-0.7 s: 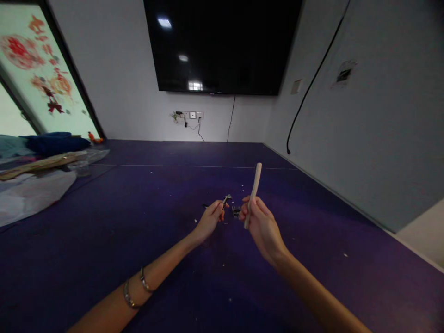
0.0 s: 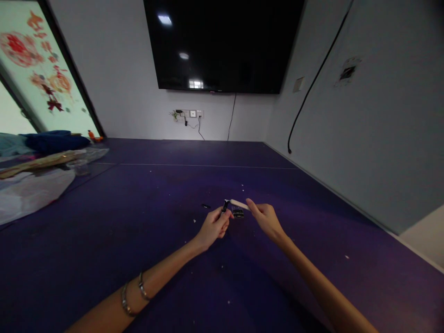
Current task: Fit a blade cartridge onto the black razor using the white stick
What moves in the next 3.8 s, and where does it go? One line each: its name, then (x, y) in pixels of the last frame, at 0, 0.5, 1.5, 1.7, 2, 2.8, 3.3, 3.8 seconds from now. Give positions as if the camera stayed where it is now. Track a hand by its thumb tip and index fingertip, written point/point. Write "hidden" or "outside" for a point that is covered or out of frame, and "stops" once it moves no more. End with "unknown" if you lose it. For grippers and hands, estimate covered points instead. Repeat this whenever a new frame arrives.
black and silver razor handle: (224, 210) (229, 215) (226, 217) (221, 216) (220, 219) (222, 221) (223, 213) (226, 216)
white stick: (246, 206) (249, 210) (251, 207) (257, 204) (246, 215) (247, 214) (242, 202) (241, 207)
left hand: (231, 211)/(231, 217) (235, 216)/(234, 227) (232, 214)/(230, 225) (234, 216)/(226, 226) (234, 220)/(228, 227) (236, 221)/(226, 230) (235, 211)/(225, 225) (236, 213)/(225, 228)
right hand: (249, 201)/(260, 217) (251, 202)/(261, 218) (255, 199)/(262, 216) (259, 195)/(270, 212) (249, 202)/(264, 218) (252, 201)/(265, 217) (248, 202)/(261, 216) (249, 204)/(260, 216)

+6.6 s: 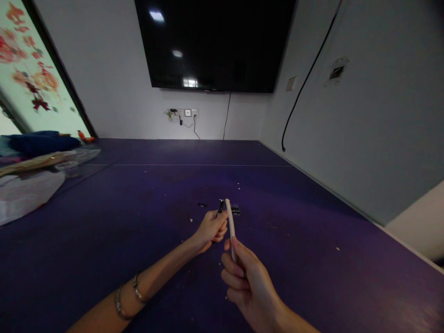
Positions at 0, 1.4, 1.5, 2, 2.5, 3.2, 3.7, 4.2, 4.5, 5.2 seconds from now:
black and silver razor handle: (219, 211) (216, 211) (217, 212) (218, 213) (219, 214) (221, 214) (222, 213) (214, 205) stops
white stick: (232, 227) (234, 193) (233, 196) (227, 204) (228, 202) (232, 205) (234, 199) (245, 202) (227, 229) (226, 232)
left hand: (232, 211)/(221, 225) (221, 210)/(222, 218) (221, 212)/(223, 219) (221, 213)/(221, 221) (222, 215)/(222, 223) (224, 215)/(223, 223) (226, 214)/(224, 223) (222, 198)/(220, 207) stops
right hand: (232, 236)/(229, 250) (239, 195)/(238, 204) (237, 195)/(241, 208) (231, 203)/(241, 214) (232, 202)/(240, 212) (236, 203)/(244, 213) (239, 199)/(244, 207) (239, 195)/(240, 203) (228, 213)/(231, 221) (234, 207)/(235, 210)

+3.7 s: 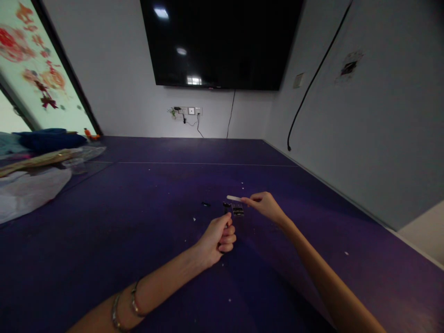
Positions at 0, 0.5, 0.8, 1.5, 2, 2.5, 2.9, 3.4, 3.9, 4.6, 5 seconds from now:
black and silver razor handle: (227, 214) (219, 206) (217, 204) (219, 206) (220, 208) (220, 208) (217, 205) (223, 207) (228, 211) stops
white stick: (240, 200) (252, 204) (232, 230) stops
black blade cartridge: hidden hidden hidden hidden (238, 209) (237, 209) (237, 201) (234, 197) (229, 197) stops
left hand: (231, 214)/(229, 224) (227, 198)/(224, 207) (224, 196)/(225, 204) (226, 198)/(227, 206) (227, 203)/(229, 208) (226, 203)/(229, 209) (223, 200)/(226, 206) (225, 206)/(230, 209) (233, 216)/(233, 215) stops
right hand: (244, 199)/(249, 208) (244, 195)/(244, 203) (232, 213)/(235, 221) (238, 207)/(239, 211) (240, 209)/(237, 209) (241, 208)/(238, 209) (242, 203)/(237, 202) (240, 200)/(233, 197) (237, 198)/(228, 191) stops

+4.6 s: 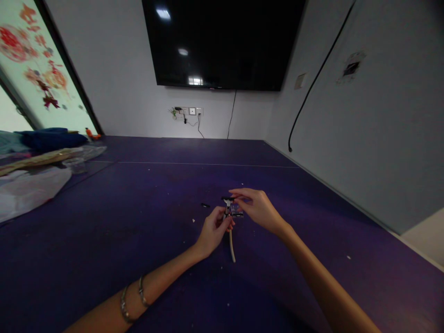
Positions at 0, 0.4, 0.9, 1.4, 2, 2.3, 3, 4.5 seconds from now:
black and silver razor handle: (228, 213) (228, 213) (228, 213) (226, 211) (216, 203) (217, 205) (219, 219) (218, 225)
black blade cartridge: (228, 198) (228, 198) (229, 198) (227, 196) (211, 187) (212, 187) (219, 205) (218, 207)
left hand: (231, 216)/(232, 216) (233, 217)/(232, 217) (233, 217)/(233, 217) (232, 213)/(230, 213) (223, 203)/(217, 201) (224, 202)/(218, 201) (195, 180)/(202, 195) (202, 207)/(206, 204)
right hand: (237, 200)/(227, 193) (238, 200)/(229, 196) (238, 201)/(231, 198) (237, 199)/(230, 191) (216, 223)/(220, 226) (217, 221)/(219, 225) (217, 225)/(221, 236) (243, 217)/(236, 203)

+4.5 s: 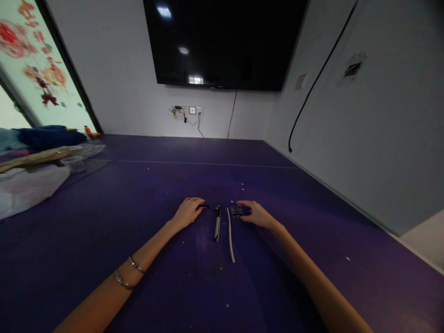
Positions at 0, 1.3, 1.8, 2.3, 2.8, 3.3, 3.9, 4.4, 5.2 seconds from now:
black blade cartridge: (205, 205) (225, 206) (237, 205) (237, 210) (236, 210) (236, 211) (237, 212) (237, 212) hidden
left hand: (201, 207)/(206, 204) (220, 210)/(227, 202) (221, 210)/(226, 202) (221, 211)/(226, 204) (221, 212)/(226, 206) (220, 211)/(220, 211) (219, 212)/(220, 212) (219, 212)/(220, 213) (232, 210)/(234, 212)
right hand: (243, 217)/(236, 203) (230, 210)/(225, 206) (242, 207)/(239, 207) (242, 210)/(239, 210) (241, 211)/(238, 210) (242, 209)/(239, 211) (239, 216)/(237, 214) (240, 216)/(236, 213) (241, 219)/(236, 202)

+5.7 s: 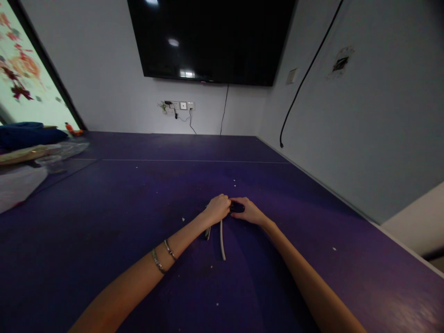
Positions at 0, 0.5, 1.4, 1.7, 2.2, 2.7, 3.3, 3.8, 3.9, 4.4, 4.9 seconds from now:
clear cartridge tray: (234, 208) (233, 207) (229, 207) (229, 209) (228, 208) (225, 205) (226, 207) stops
left hand: (228, 207)/(228, 210) (229, 206)/(228, 208) (219, 200)/(222, 200) (210, 197)/(213, 197) (209, 199)/(210, 199) (223, 210)/(226, 199) (226, 212)/(228, 203) (225, 213)/(228, 203) (226, 213)/(228, 203) (227, 195)/(225, 203) (226, 196)/(225, 203)
right hand: (232, 215)/(228, 201) (232, 214)/(229, 200) (232, 214)/(228, 201) (232, 213)/(228, 206) (231, 212)/(228, 206) (231, 206)/(228, 207) (230, 207)/(228, 209) (230, 207)/(228, 209) (230, 206)/(228, 208) (233, 200)/(229, 200) (235, 200)/(230, 197)

